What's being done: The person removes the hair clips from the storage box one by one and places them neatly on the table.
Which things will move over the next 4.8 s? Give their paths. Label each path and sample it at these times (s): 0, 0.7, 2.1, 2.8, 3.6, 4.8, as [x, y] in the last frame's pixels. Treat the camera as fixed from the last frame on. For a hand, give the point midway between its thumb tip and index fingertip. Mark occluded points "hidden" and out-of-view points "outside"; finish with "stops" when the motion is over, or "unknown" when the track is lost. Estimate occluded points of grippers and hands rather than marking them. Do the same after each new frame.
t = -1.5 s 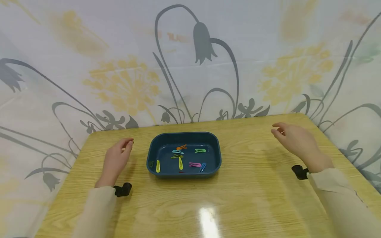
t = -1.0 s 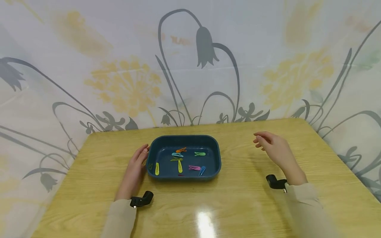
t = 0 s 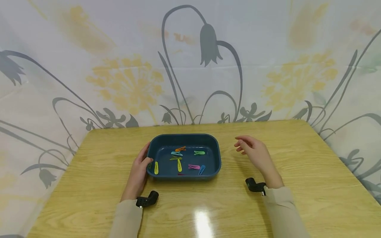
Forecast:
blue clip: [202, 169] [202, 169] [202, 169] [200, 171] [201, 170] [204, 157]
right hand: [238, 139] [225, 142] [203, 165] [203, 169] [202, 167] [204, 156]

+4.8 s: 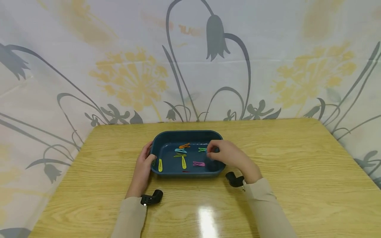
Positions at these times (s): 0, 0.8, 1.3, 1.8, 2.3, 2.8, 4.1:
blue clip: [208, 156] [216, 143] [223, 141] [229, 141] [233, 145] [236, 151] [238, 151]
right hand: [209, 155] [218, 145] [224, 142] [230, 142] [233, 145] [237, 149] [239, 149]

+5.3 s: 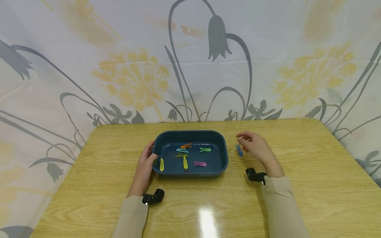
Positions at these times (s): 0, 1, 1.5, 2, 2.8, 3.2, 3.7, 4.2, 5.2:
pink clip: [201, 164] [201, 164] [201, 164] [201, 164] [201, 164] [199, 164] [198, 164] [199, 163] [198, 153]
right hand: [238, 137] [222, 136] [214, 140] [206, 147] [200, 157] [199, 162] [199, 163] [201, 163] [200, 154]

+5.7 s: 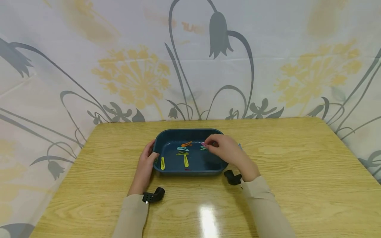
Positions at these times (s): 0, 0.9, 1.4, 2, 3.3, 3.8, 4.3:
pink clip: [205, 145] [217, 138] [227, 137] [236, 139] [245, 147] stops
right hand: [207, 147] [218, 140] [227, 137] [234, 135] [245, 143] stops

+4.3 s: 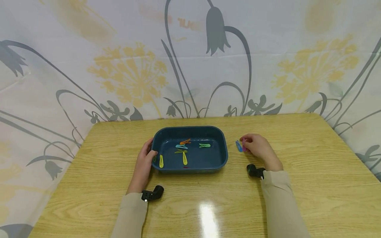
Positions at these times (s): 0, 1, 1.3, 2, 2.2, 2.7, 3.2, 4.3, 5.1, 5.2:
right hand: [244, 141] [245, 134] [241, 131] [226, 131] [222, 132] [210, 138] [199, 145] [189, 155] [186, 156] [185, 157]

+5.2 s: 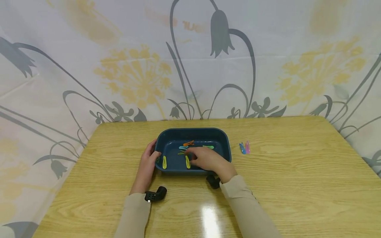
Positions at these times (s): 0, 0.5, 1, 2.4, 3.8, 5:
yellow clip: [188, 163] [189, 165] [189, 161] [212, 142] [244, 138] [250, 146]
right hand: [189, 158] [189, 163] [191, 156] [209, 138] [244, 132] [250, 142]

